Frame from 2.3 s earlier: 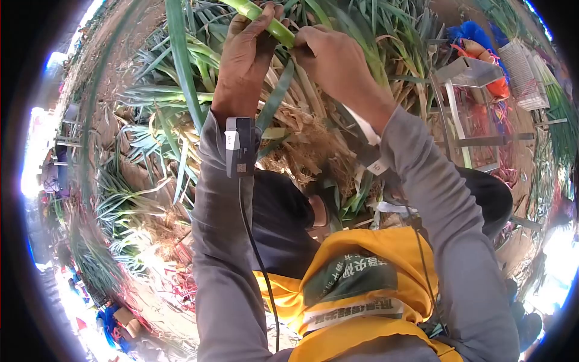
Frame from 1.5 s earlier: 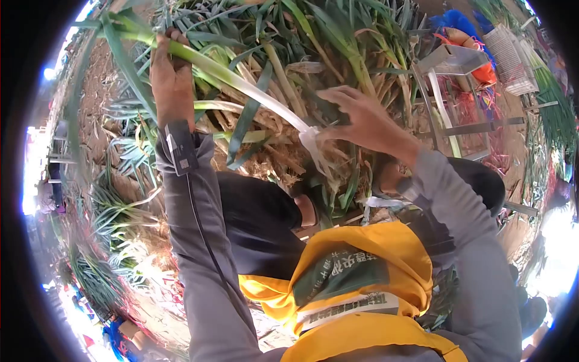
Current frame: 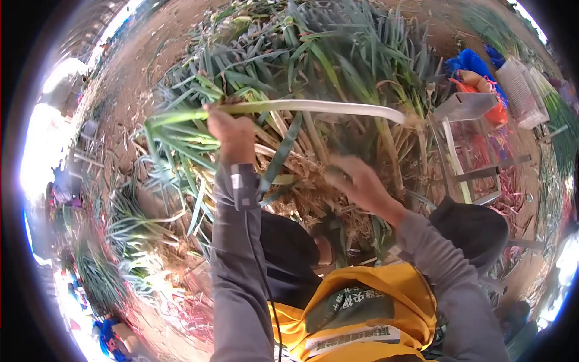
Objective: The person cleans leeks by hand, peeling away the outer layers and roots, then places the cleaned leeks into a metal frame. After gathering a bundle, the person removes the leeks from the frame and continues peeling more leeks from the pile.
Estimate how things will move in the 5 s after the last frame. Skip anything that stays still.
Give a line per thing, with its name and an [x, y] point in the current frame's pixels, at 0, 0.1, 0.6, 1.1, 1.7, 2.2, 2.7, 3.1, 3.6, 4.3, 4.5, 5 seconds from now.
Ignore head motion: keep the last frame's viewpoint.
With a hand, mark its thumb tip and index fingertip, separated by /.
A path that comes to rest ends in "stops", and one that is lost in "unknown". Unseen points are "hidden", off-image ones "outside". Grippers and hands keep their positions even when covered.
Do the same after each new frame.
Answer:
slender leek with long white stalk: [244, 108] [252, 103] [563, 98] [509, 210] [481, 195] [471, 192] [474, 181] [468, 188] [463, 180] stops
thick leek with dry brown outer skin: hidden hidden hidden hidden hidden hidden hidden hidden [243, 119] [243, 119] [244, 118] [263, 118]
left hand: [205, 106]/[222, 99] [229, 99]/[247, 91] [271, 83]/[281, 84] [358, 105]/[363, 108] [413, 142]/[412, 141] [456, 150]/[452, 146] [464, 147]/[467, 139] [458, 145]/[460, 141] [421, 177]/[420, 172] [343, 154]/[347, 145] [261, 117]/[269, 111] [236, 110]/[249, 108]
right hand: [337, 176]/[336, 162] [320, 142]/[317, 126] unknown

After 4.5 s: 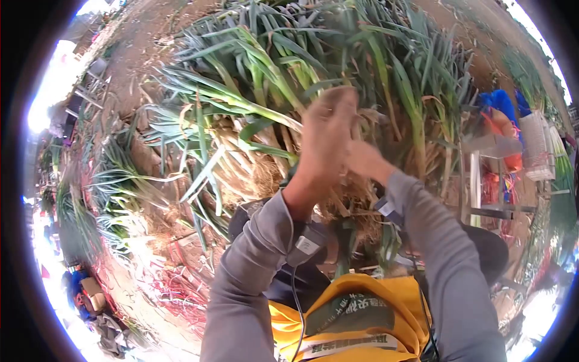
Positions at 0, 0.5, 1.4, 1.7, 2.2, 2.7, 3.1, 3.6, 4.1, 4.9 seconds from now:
thick leek with dry brown outer skin: [285, 89] [317, 96] [379, 100] [347, 80] [357, 91] [351, 90] [353, 93] [368, 106] [332, 81] [364, 90]
left hand: [354, 99]/[357, 94] [298, 78]/[311, 80] [408, 84]/[411, 80] [371, 62]/[373, 56] [392, 80]/[380, 70] [388, 71]/[380, 70] [387, 77]/[390, 79] [409, 80]/[420, 85] [367, 51]/[371, 48] [407, 76]/[404, 66]
right hand: [340, 154]/[348, 149] [421, 201]/[405, 201] [422, 156]/[420, 144] [391, 229]/[391, 221] [400, 139]/[404, 129] [400, 148]/[401, 143] [403, 216]/[405, 210] [419, 120]/[415, 110] [399, 218]/[399, 211] [408, 130]/[413, 122]

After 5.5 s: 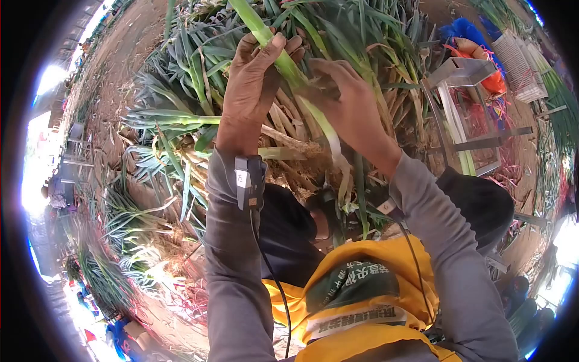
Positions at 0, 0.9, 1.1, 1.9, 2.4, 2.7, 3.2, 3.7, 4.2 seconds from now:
thick leek with dry brown outer skin: [285, 65] [283, 64] [282, 67] [255, 68] [236, 73] [225, 75] [238, 81] [194, 83] [200, 88]
left hand: [273, 40]/[274, 32] [280, 40]/[266, 37] [289, 43]/[269, 40] [219, 34]/[217, 32] [196, 44]/[198, 41] [189, 48]/[188, 46] [208, 56]/[218, 56] [160, 69]/[169, 68] [180, 76]/[173, 78]
right hand: [300, 95]/[310, 71] [325, 99]/[326, 83] [297, 87]/[297, 71] [335, 153]/[331, 142] [363, 182]/[358, 169] [321, 172]/[325, 159] [317, 161]/[320, 153] [381, 216]/[378, 206] [316, 138]/[304, 130]

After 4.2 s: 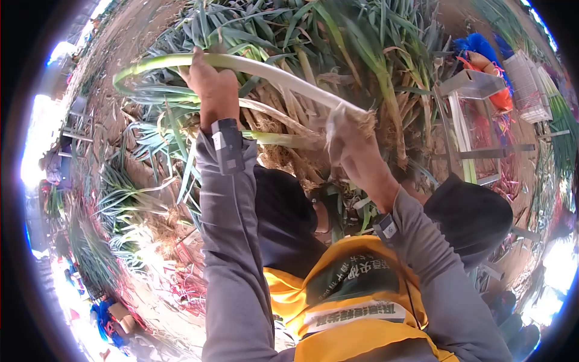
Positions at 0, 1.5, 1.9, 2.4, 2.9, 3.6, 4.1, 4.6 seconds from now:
thick leek with dry brown outer skin: [226, 62] [275, 21] [270, 19] [242, 48] [236, 54] [230, 55] [229, 50] [232, 45]
left hand: [203, 49]/[194, 50] [263, 10]/[273, 4] [263, 12]/[265, 9] [211, 20]/[225, 18] [198, 23]/[218, 9] [196, 27]/[213, 14] [198, 31]/[211, 26] [210, 34]/[221, 31]
right hand: [342, 124]/[328, 117] [309, 57]/[315, 47] [321, 105]/[320, 94] [382, 201]/[381, 198] [346, 141]/[338, 129] [381, 128]/[380, 126] [345, 129]/[345, 118] [325, 177]/[322, 166]

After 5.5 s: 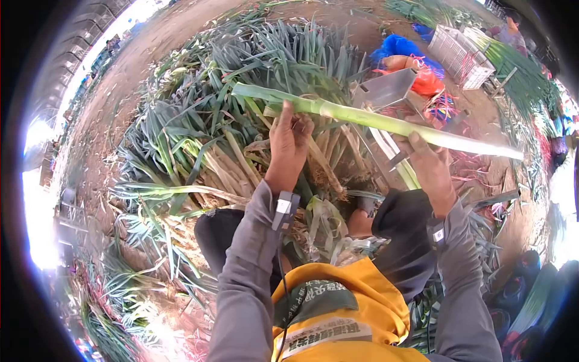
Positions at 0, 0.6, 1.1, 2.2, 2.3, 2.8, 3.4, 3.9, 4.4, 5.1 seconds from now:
thick leek with dry brown outer skin: [375, 120] [447, 109] [516, 152] [411, 166] [406, 163] [414, 167] hidden hidden hidden hidden
leek with curved white stalk and bushy roots: [231, 139] [231, 139] [231, 139] [231, 139] [231, 139] [231, 139] [231, 139] [229, 133] [230, 147] [215, 99]
left hand: [285, 106]/[294, 108] [326, 110]/[326, 106] [349, 159]/[347, 149] [391, 127]/[390, 125] [389, 128]/[389, 124] [369, 140]/[367, 138] [301, 236]/[302, 224] [238, 184]/[241, 175] [221, 144]/[234, 142] [161, 95]/[186, 77]
right hand: [416, 133]/[408, 120] [480, 122]/[471, 117] [512, 152]/[515, 146] [414, 173]/[416, 164] [412, 177]/[415, 165] [421, 167]/[421, 159] [267, 163]/[277, 161] [259, 168]/[267, 167] [283, 215]/[287, 193] [377, 193]/[369, 166]

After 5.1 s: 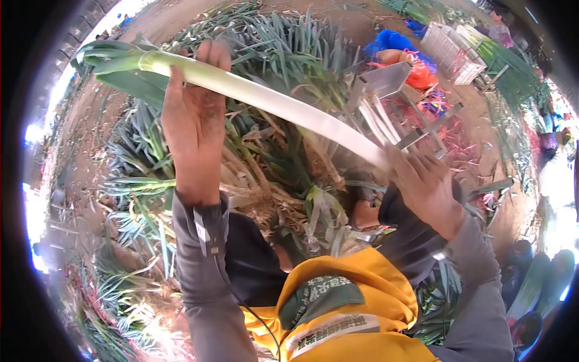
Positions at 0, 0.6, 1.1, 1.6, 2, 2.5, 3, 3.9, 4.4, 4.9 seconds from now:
leek with curved white stalk and bushy roots: [222, 81] [166, 138] [146, 145] [161, 145] [157, 143] [238, 99] [480, 33] [433, 150] [422, 150] [422, 154]
left hand: [172, 68]/[198, 52] [120, 137]/[132, 122] [108, 157]/[117, 133] [112, 154]/[128, 140] [118, 155]/[131, 140] [202, 107]/[217, 100] [250, 104]/[260, 106] [398, 124]/[398, 120] [396, 119]/[399, 112] [392, 116]/[392, 113]
right hand: [394, 175]/[389, 147] [265, 185]/[258, 160] [322, 202]/[317, 197] [256, 181]/[254, 169] [295, 169]/[293, 169] [232, 120]/[236, 98] [487, 28]/[481, 31] [436, 171]/[437, 162] [426, 167]/[425, 156] [428, 168]/[429, 158]

